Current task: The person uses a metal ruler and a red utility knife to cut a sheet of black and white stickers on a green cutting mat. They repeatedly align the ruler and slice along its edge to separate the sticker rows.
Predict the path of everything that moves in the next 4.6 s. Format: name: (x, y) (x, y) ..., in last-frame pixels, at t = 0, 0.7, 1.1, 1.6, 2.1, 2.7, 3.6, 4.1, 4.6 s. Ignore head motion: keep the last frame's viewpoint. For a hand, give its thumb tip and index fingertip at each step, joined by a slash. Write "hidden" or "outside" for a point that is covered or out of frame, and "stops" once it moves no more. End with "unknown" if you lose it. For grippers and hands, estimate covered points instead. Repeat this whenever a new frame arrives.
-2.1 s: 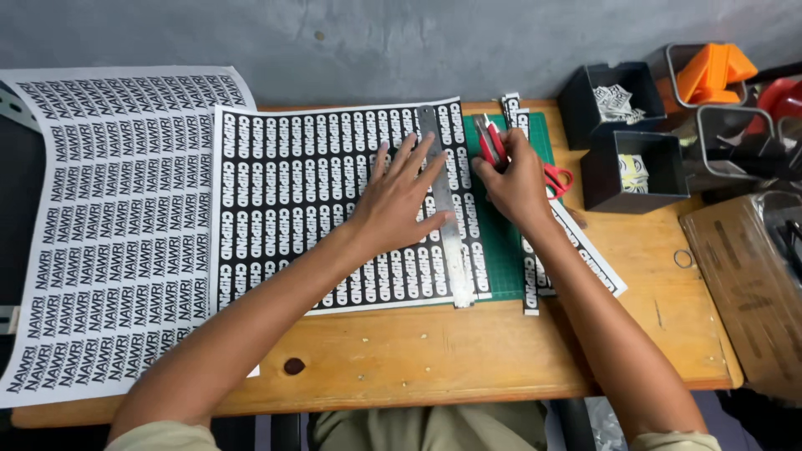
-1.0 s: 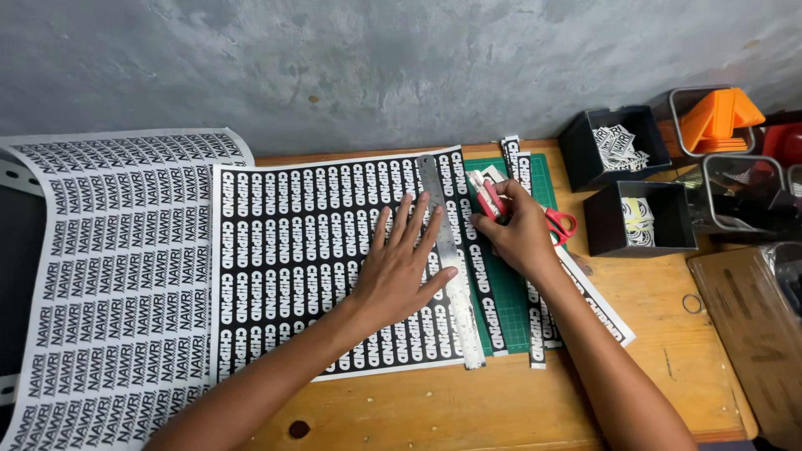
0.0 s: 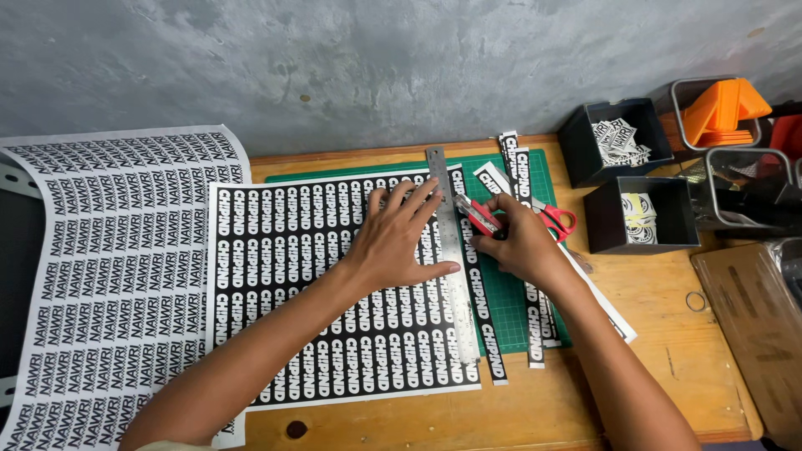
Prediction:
red utility knife: (479, 215) (472, 189) (459, 187) (457, 187) (456, 187) (459, 194) (456, 188) (456, 187) (481, 176)
left hand: (460, 270)/(438, 199) (455, 265)/(437, 197) (452, 265)/(438, 196) (454, 267)/(439, 195) (455, 265)/(438, 194) (458, 266)/(437, 197) (453, 264)/(439, 195) (455, 266)/(437, 195) (450, 256)/(434, 199)
right hand: (477, 244)/(486, 222) (470, 216)/(478, 175) (462, 210)/(465, 170) (460, 211)/(465, 171) (461, 210)/(463, 169) (465, 220)/(468, 179) (461, 211)/(464, 170) (463, 220)/(464, 175) (473, 201)/(486, 176)

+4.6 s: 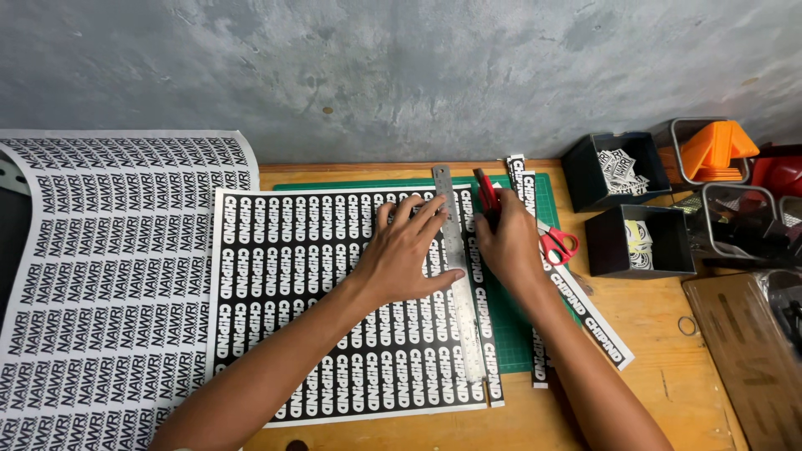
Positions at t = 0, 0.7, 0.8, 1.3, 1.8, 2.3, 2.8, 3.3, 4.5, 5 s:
metal ruler: (457, 273) (458, 275) (456, 275) (459, 275) (437, 284) (434, 290) (435, 283) (435, 280) (447, 277) (446, 276)
red utility knife: (487, 195) (483, 184) (480, 186) (512, 175) (492, 207) (477, 192) (512, 235) (508, 234) (568, 226) (565, 250)
black CHIPIND sticker sheet: (346, 302) (346, 302) (346, 302) (346, 302) (348, 303) (349, 306) (349, 301) (347, 302) (365, 293) (365, 293)
red-handled scissors: (555, 242) (555, 242) (555, 242) (555, 242) (555, 242) (555, 242) (555, 242) (555, 242) (550, 254) (549, 261)
narrow CHIPIND sticker strip: (481, 298) (471, 298) (470, 298) (502, 288) (505, 294) (504, 293) (511, 279) (515, 237) (548, 269) (548, 269)
white-edged CHIPIND sticker strip: (561, 282) (561, 282) (561, 282) (561, 282) (561, 282) (561, 282) (561, 282) (561, 282) (561, 282) (529, 234)
narrow CHIPIND sticker strip: (538, 345) (538, 345) (538, 345) (538, 345) (538, 345) (538, 345) (538, 345) (538, 345) (538, 345) (546, 281)
left hand: (460, 273)/(445, 216) (461, 275)/(448, 218) (461, 276)/(449, 218) (461, 276)/(446, 217) (435, 285)/(428, 222) (428, 316)/(424, 225) (424, 332)/(425, 221) (425, 333)/(428, 218) (448, 327)/(440, 215) (445, 327)/(439, 215)
right hand: (478, 219)/(491, 196) (465, 202)/(480, 181) (459, 204)/(479, 183) (502, 195)/(517, 170) (478, 233)/(493, 204) (462, 213)/(476, 195) (494, 255)/(506, 240) (491, 257)/(506, 239) (560, 252)/(575, 238) (560, 276)/(564, 262)

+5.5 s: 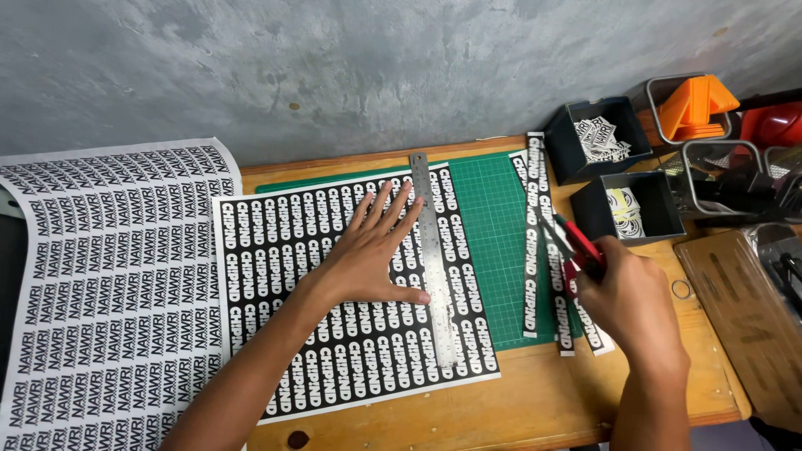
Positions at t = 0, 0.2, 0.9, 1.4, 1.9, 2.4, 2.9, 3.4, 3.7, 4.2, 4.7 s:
metal ruler: (432, 261) (433, 259) (449, 284) (452, 284) (446, 273) (441, 266) (441, 264) (453, 254) (454, 255) (457, 250) (461, 248)
red utility knife: (581, 242) (565, 248) (791, 242) (750, 218) (494, 243) (477, 248) stops
red-handled scissors: (568, 261) (544, 254) (718, 241) (685, 221) (676, 219) stops
white-edged CHIPIND sticker strip: (580, 307) (563, 254) stops
narrow CHIPIND sticker strip: (554, 257) (566, 230) stops
left hand: (431, 304)/(423, 198) (431, 305)/(424, 199) (440, 297)/(447, 221) (443, 297)/(451, 220) (461, 301)/(434, 216) (453, 297)/(431, 206) (453, 296)/(431, 203) (470, 285)/(440, 194) (470, 284)/(438, 195) (473, 274)/(442, 192) (476, 271)/(448, 192)
right hand: (586, 276)/(593, 266) (570, 280)/(573, 269) (738, 258)/(731, 233) (711, 213)/(733, 196) (484, 258)/(485, 236) (471, 264)/(474, 233) (469, 257)/(477, 216) (469, 260)/(471, 224) stops

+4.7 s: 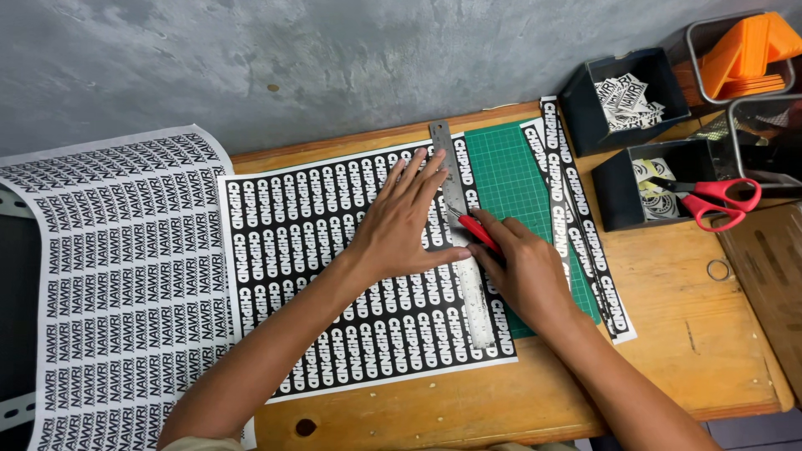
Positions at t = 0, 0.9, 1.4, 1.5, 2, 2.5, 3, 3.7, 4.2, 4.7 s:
red utility knife: (476, 229) (482, 237) (481, 237) (479, 239) (479, 244) stops
left hand: (477, 259)/(446, 172) (469, 246)/(448, 176) (471, 244)/(448, 173) (471, 246)/(447, 175) (471, 248)/(448, 176) (471, 252)/(448, 176) (470, 254)/(448, 183) stops
right hand: (470, 250)/(474, 211) (478, 257)/(477, 215) (476, 258)/(474, 216) (476, 260)/(472, 219) (476, 264)/(473, 221) (475, 266)/(473, 222) (477, 266)/(471, 225) stops

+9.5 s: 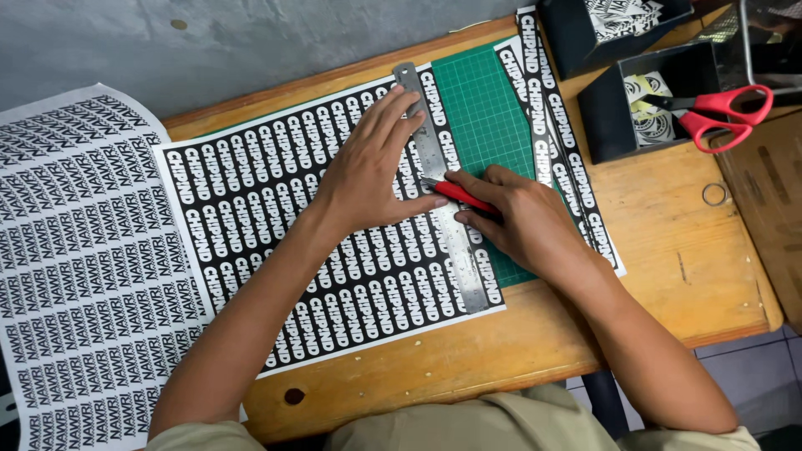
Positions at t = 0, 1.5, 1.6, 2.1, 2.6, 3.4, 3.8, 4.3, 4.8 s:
red utility knife: (461, 195) (437, 95) (439, 93) (431, 92) (435, 93) (443, 121) (448, 141) (450, 160) (461, 185)
left hand: (448, 205)/(422, 118) (444, 192)/(426, 125) (444, 192)/(426, 124) (441, 190)/(424, 122) (442, 189)/(423, 122) (443, 191)/(423, 122) (445, 192)/(423, 116) (443, 191)/(431, 149) (452, 220)/(433, 161)
right hand: (459, 215)/(447, 174) (437, 113)/(431, 73) (442, 117)/(429, 78) (448, 108)/(430, 82) (450, 114)/(436, 89) (456, 145)/(443, 124) (461, 160)/(449, 140) (466, 181)/(452, 158) (478, 207)/(460, 177)

